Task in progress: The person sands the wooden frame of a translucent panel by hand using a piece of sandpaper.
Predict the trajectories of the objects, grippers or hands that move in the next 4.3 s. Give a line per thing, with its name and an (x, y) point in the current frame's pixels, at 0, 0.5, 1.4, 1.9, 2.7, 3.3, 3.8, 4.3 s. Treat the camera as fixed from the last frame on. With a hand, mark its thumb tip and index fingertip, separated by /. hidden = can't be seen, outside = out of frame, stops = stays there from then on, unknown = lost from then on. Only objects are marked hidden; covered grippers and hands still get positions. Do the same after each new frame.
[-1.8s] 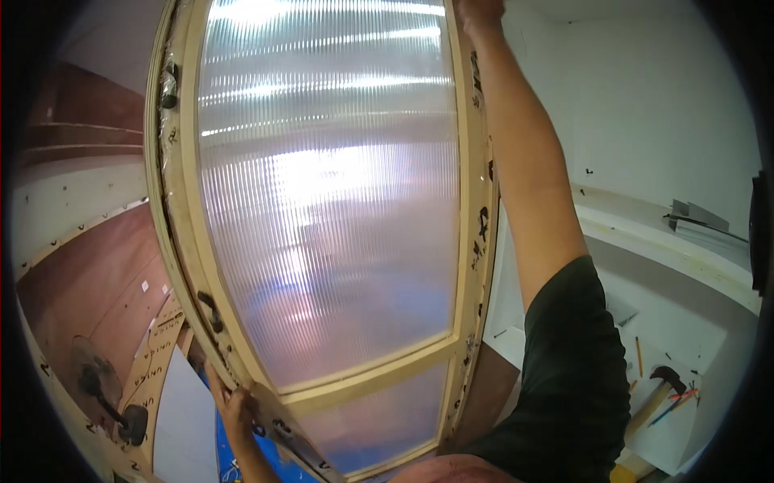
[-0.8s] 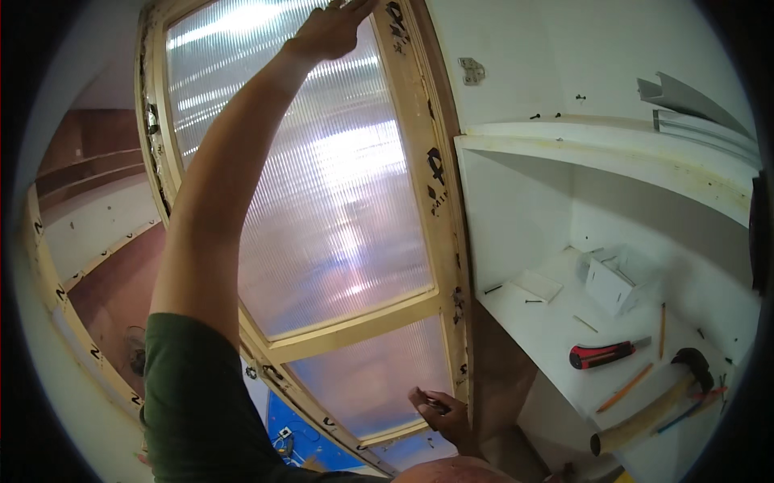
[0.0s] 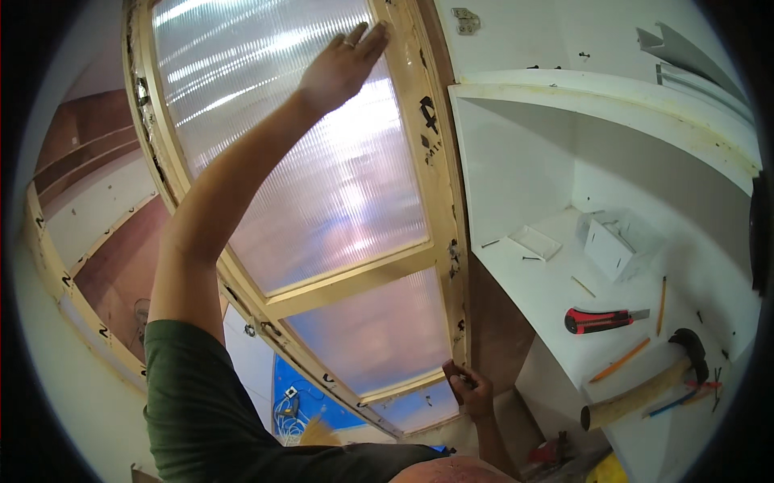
small wooden hand plane: (455, 378) (451, 379) (457, 381) (457, 381) (456, 383) (464, 382) (464, 382) (470, 382)
left hand: (357, 58)/(384, 32) (380, 48)/(380, 14) (403, 59)/(386, 22) (389, 35)/outside (367, 18)/(355, 19) outside outside outside
right hand: (453, 379)/(455, 368) (450, 380)/(451, 370) (454, 382)/(457, 372) (454, 381)/(456, 372) (453, 384)/(455, 374) (462, 382)/(463, 373) (461, 384)/(464, 374) (469, 382)/(470, 373)

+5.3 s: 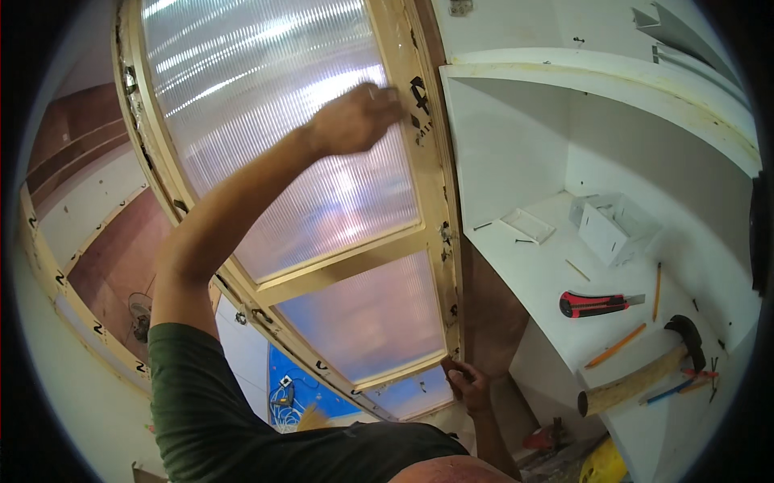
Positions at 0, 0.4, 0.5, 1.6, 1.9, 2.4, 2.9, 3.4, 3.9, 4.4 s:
small wooden hand plane: (452, 373) (448, 377) (452, 378) (417, 354) (384, 345) (379, 383) (376, 381) (398, 374) (379, 350) (348, 370)
left hand: (386, 116)/(402, 105) (376, 110)/(395, 89) (388, 128)/(401, 112) (388, 342)/(422, 334) (365, 333)/(393, 332) (377, 370)/(389, 370) (376, 375)/(381, 373) (392, 368)/(404, 365) (369, 342)/(391, 334) (340, 360)/(359, 354)
right hand: (451, 373)/(452, 363) (445, 376)/(447, 365) (449, 377)/(451, 367) (434, 343)/(415, 345) (441, 277)/(443, 274) (407, 47)/(417, 46) (407, 47)/(415, 49) outside (397, 0)/outside (177, 139)/(163, 111)

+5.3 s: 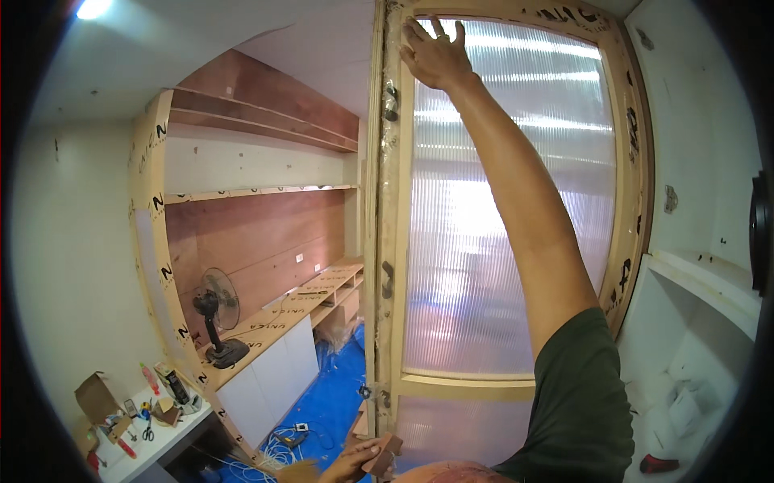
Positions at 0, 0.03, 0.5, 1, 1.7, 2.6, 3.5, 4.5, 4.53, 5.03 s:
small wooden hand plane: (383, 455) (381, 454) (321, 352) (331, 279) (391, 345) (408, 394) (412, 450) outside stops
left hand: (374, 451)/(386, 441) (372, 451)/(383, 441) (308, 360)/(322, 333) (305, 268)/(341, 254) (370, 340)/(384, 320) (398, 395)/(395, 371) (397, 439)/(410, 435) outside outside outside
right hand: (405, 49)/(408, 25) (405, 46)/(408, 23) (431, 21)/(435, 3) unknown

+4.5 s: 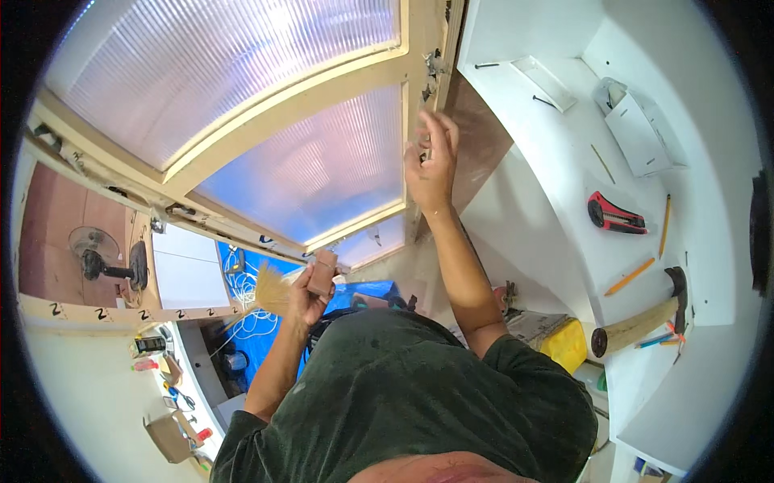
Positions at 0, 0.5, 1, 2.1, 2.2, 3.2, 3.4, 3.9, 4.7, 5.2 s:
small wooden hand plane: (322, 273) (322, 279) (322, 286) (314, 289) (315, 289) (313, 287) (310, 287) (307, 283) (290, 278) (295, 269)
left hand: (308, 263)/(327, 260) (310, 271)/(325, 263) (307, 280)/(321, 272) (300, 284)/(314, 275) (301, 284)/(314, 275) (298, 281)/(311, 273) (297, 280)/(310, 272) (292, 277)/(306, 268) (277, 271)/(291, 263) (282, 261)/(296, 256)
right hand: (415, 141)/(418, 124) (397, 84)/(393, 50) (216, 271)/(199, 265) (252, 122)/(256, 115) (252, 120)/(257, 114) (246, 110)/(255, 105) (275, 85)/(284, 90) (264, 99)/(273, 95) (298, 73)/(309, 82) (196, 162)/(193, 151)

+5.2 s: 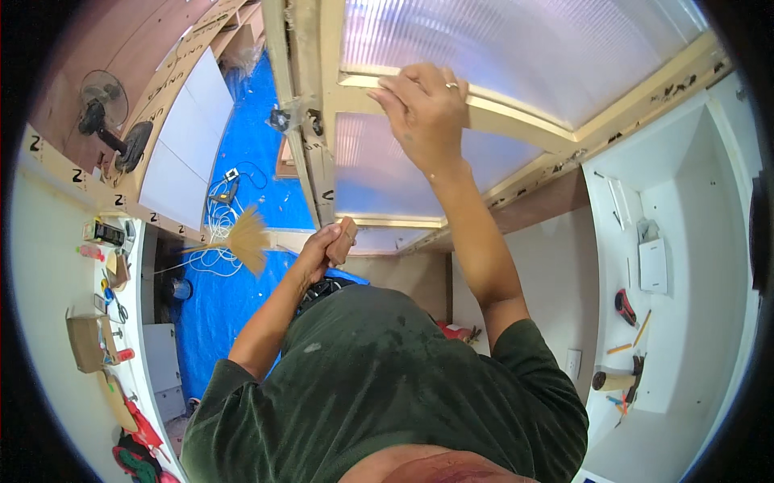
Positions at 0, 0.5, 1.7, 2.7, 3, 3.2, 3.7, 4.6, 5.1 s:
small wooden hand plane: (342, 240) (330, 245) (484, 213) (480, 207) (485, 192) (501, 148) hidden hidden hidden
left hand: (335, 227)/(348, 228) (325, 233)/(336, 230) (478, 221)/(493, 199) (473, 216)/(490, 196) (480, 202)/(492, 177) (494, 174)/(503, 127) unknown
right hand: (379, 94)/(388, 84) (398, 104)/(407, 105) (648, 97)/(669, 89) (669, 64)/(692, 57) (653, 72)/(677, 64) (643, 75)/(666, 66) (640, 81)/(662, 72) stops

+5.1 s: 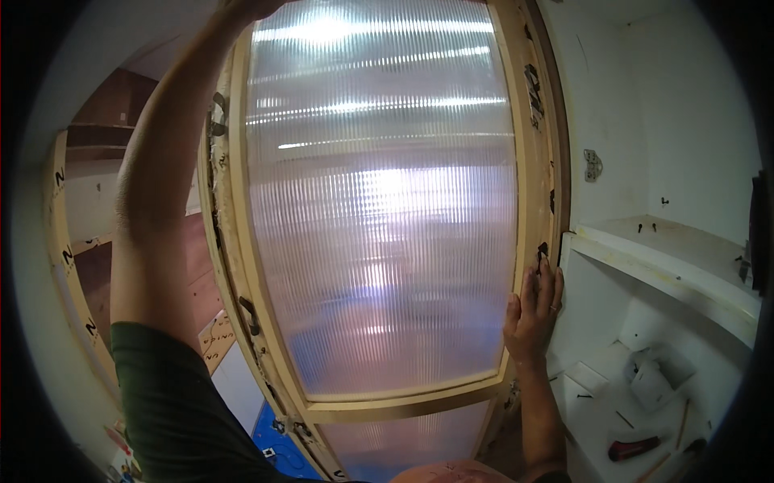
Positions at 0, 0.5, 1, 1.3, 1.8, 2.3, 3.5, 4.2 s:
left hand: outside outside outside outside outside outside (257, 3)/outside outside

